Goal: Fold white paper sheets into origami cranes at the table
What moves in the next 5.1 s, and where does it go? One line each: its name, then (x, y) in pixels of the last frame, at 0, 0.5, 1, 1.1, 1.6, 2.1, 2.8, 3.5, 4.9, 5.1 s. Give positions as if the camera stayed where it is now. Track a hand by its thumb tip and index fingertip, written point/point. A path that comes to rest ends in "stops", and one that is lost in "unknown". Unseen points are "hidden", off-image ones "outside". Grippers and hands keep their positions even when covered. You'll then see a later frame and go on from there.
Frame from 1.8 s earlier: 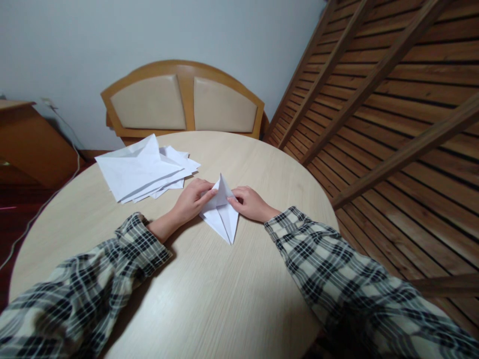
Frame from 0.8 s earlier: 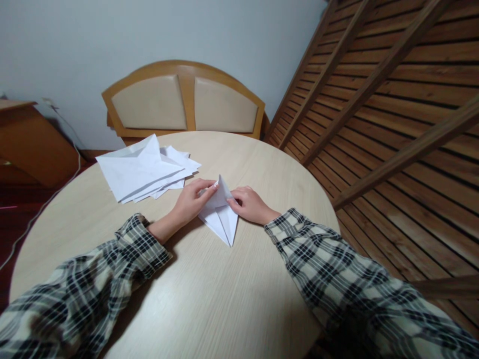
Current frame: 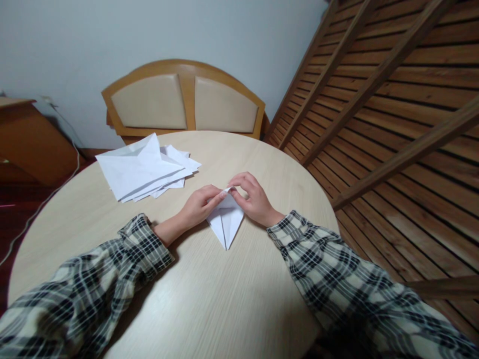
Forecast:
partly folded white paper crane: (225, 215) (230, 212) (231, 203) (230, 202) (222, 199) stops
left hand: (225, 195)/(224, 204) (226, 197)/(219, 207) (223, 199)/(220, 206) (220, 198)/(216, 205) (214, 194)/(216, 183) (212, 192)/(213, 179) (212, 192)/(214, 179) stops
right hand: (231, 189)/(228, 190) (236, 183)/(233, 187) (241, 177)/(237, 181) (242, 177)/(238, 179) (238, 186)/(234, 184) (232, 192)/(228, 193) (230, 193)/(229, 196) (229, 194)/(230, 196) (226, 199)/(229, 192) (225, 202)/(226, 182)

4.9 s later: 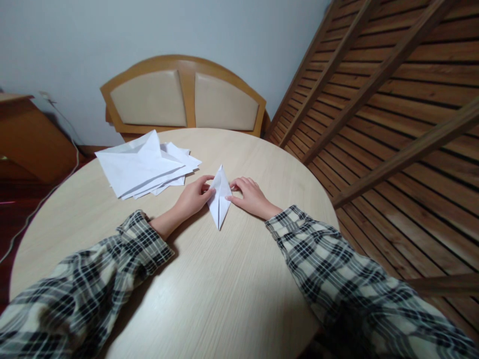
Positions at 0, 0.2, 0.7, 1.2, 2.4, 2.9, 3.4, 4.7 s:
left hand: (214, 190)/(216, 179) (213, 190)/(217, 179) (213, 190)/(216, 181) (212, 193)/(216, 171) (215, 193)/(217, 193) (215, 193)/(218, 197) (219, 195)/(217, 196) (218, 197)/(226, 190)
right hand: (226, 197)/(230, 190) (225, 200)/(226, 180) (221, 215)/(223, 175) (220, 214)/(222, 176) (220, 211)/(220, 189) (231, 194)/(223, 194) (236, 194)/(226, 198) (215, 213)/(216, 182)

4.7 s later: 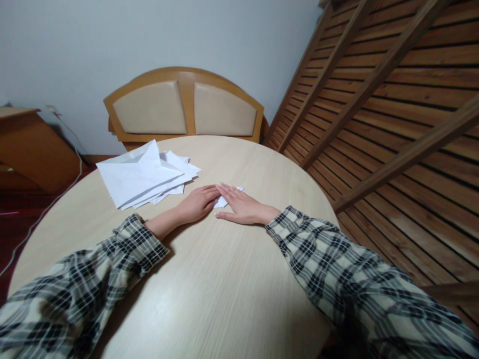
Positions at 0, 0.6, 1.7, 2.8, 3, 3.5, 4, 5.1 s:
left hand: (217, 202)/(226, 195) (217, 206)/(222, 195) (210, 205)/(212, 190) stops
right hand: (215, 217)/(215, 187) (215, 217)/(215, 188) (214, 213)/(217, 189) (215, 210)/(217, 189) (216, 208)/(216, 189) (219, 207)/(218, 193) (220, 207)/(223, 200) (226, 198)/(224, 200)

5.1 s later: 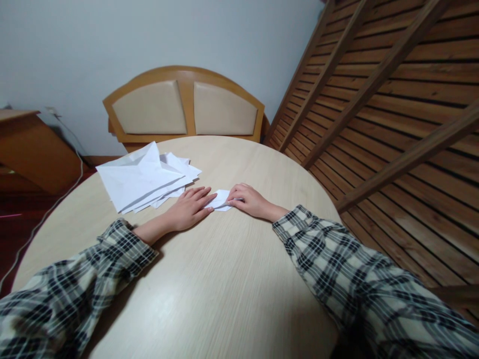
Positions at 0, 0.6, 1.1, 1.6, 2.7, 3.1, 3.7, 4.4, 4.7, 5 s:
right hand: (227, 203)/(225, 204) (227, 199)/(231, 203) (227, 199)/(230, 202) (228, 198)/(231, 202) (229, 198)/(232, 199) (234, 196)/(228, 196) stops

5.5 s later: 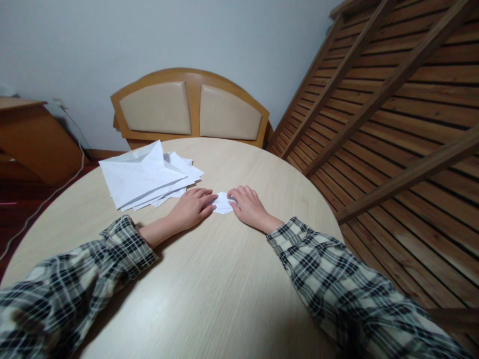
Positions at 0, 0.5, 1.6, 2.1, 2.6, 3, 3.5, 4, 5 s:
left hand: (214, 206)/(217, 198) (213, 205)/(217, 196) (211, 208)/(216, 205) (218, 209)/(217, 206) (216, 213)/(223, 205) stops
right hand: (231, 201)/(228, 198) (232, 201)/(228, 199) (232, 201)/(227, 205) (228, 208)/(226, 210) (230, 217)/(225, 214) (228, 218)/(226, 212) (226, 221)/(228, 215) (226, 213)/(229, 216) (228, 209)/(233, 212)

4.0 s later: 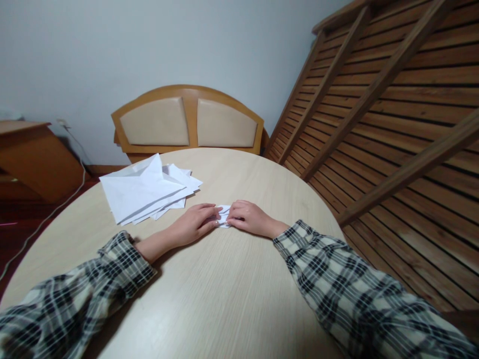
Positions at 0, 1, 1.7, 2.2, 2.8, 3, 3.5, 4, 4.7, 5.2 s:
right hand: (225, 222)/(229, 225) (227, 217)/(232, 220) (231, 214)/(228, 215) (229, 215)/(228, 218) (231, 214)/(228, 213) (232, 214)/(228, 213) (238, 214)/(228, 215) (235, 212)/(227, 211) (230, 215)/(224, 215) (229, 216)/(225, 216)

